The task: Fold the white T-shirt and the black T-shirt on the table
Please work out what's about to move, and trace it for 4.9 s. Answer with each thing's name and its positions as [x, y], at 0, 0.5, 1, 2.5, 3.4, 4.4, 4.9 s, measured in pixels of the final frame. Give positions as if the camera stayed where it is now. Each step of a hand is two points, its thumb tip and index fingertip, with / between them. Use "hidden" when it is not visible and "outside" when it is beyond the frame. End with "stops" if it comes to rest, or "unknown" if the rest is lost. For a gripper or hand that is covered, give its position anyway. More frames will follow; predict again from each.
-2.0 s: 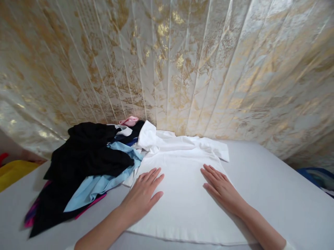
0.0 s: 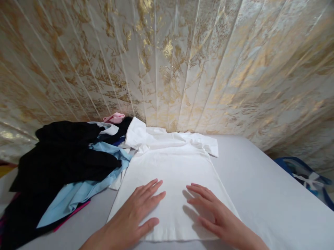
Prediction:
left hand: [155, 217]/[165, 194] outside/[187, 234] [185, 234]/[186, 235] [187, 249]/[185, 248] [145, 195]/[155, 184] [143, 197]/[151, 181] [144, 216]/[152, 192]
right hand: [199, 216]/[189, 199] [224, 234]/[224, 237] [225, 229]/[224, 236] [227, 248]/outside [204, 214]/[196, 211] unknown

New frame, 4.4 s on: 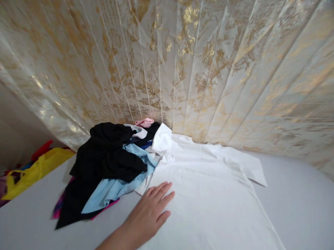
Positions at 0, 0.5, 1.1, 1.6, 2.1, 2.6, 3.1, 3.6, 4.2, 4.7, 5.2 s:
white T-shirt: [201, 189] [199, 191] [199, 191] [199, 191] [193, 180] [191, 180] [191, 179] [196, 186] stops
pile of black, light blue and pink clothes: [109, 165] [109, 165] [109, 165] [109, 165] [109, 165] [109, 165] [109, 165] [109, 165] [109, 165] [109, 165] [102, 162]
left hand: [165, 209]/[174, 194] [163, 232]/[175, 208] [178, 208]/[189, 188] [177, 158]/[177, 152] [177, 139]/[174, 136] [177, 141]/[175, 138] [177, 141]/[175, 138] [190, 155]/[190, 148] [170, 151]/[171, 145] [177, 178]/[177, 164] [132, 166]/[143, 158]

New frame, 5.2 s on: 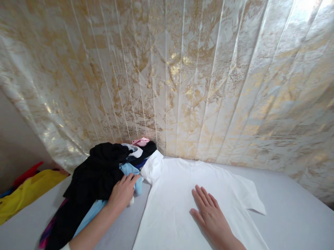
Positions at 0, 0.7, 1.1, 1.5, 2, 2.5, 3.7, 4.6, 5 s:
pile of black, light blue and pink clothes: [99, 185] [88, 183] [92, 178] stops
left hand: [129, 187]/[139, 178] [107, 167]/[112, 165] [165, 177]/[171, 168] [167, 174]/[163, 164] [177, 170]/[176, 163] [167, 174]/[167, 166] [166, 214]/[170, 196] outside/[163, 240] outside/[160, 240]
right hand: [191, 210]/[192, 192] [193, 209]/[192, 192] [191, 209]/[191, 192] [188, 198]/[189, 184] [195, 171]/[198, 164] [207, 179]/[210, 171] [194, 230]/[191, 203] outside outside

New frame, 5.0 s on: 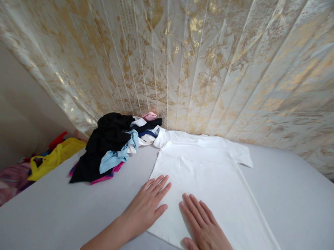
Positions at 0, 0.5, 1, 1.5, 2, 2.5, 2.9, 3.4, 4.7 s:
white T-shirt: [198, 181] [198, 181] [198, 181] [194, 172] [195, 171] [194, 169] stops
left hand: [166, 204]/[173, 185] [196, 213]/[203, 192] [196, 233]/[207, 216] [241, 194]/[235, 175] [244, 185]/[235, 168] [234, 177]/[231, 164] [219, 164]/[213, 151] [184, 143]/[182, 136] [179, 140]/[179, 135]
right hand: [185, 232]/[183, 201] [218, 213]/[220, 191] [234, 229]/[231, 201] [247, 157]/[247, 163] [250, 156]/[250, 159] [239, 151]/[235, 146] [219, 149]/[215, 144] [204, 148]/[204, 142] [204, 145]/[207, 140]

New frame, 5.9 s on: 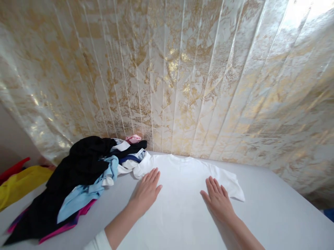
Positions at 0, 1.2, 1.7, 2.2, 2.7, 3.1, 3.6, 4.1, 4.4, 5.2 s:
white T-shirt: [183, 203] [183, 197] [189, 199] [190, 198] [187, 194] [187, 197] [187, 199] [193, 212] [193, 212] [186, 213]
right hand: [201, 193]/[205, 181] [141, 168]/[144, 163] [174, 163]/[171, 163] [183, 167]/[181, 166] [181, 168]/[182, 164] [183, 169]/[184, 162] [184, 170]/[186, 162] [178, 188]/[176, 174] [162, 208]/[159, 192] [159, 208]/[155, 190]

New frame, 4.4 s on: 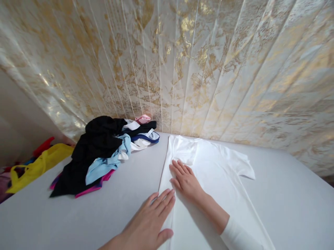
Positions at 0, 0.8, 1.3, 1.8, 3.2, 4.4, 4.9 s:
white T-shirt: [205, 186] [198, 183] [199, 184] [198, 186] [199, 187] [198, 180] [198, 180]
left hand: [171, 231]/[177, 199] outside/[157, 239] [143, 244]/outside outside outside [158, 223]/[165, 209] unknown
right hand: [173, 179]/[169, 167] [170, 179]/[166, 164] outside/[155, 243] outside [173, 181]/[170, 168] [171, 145]/[168, 141] [162, 142]/[166, 136]

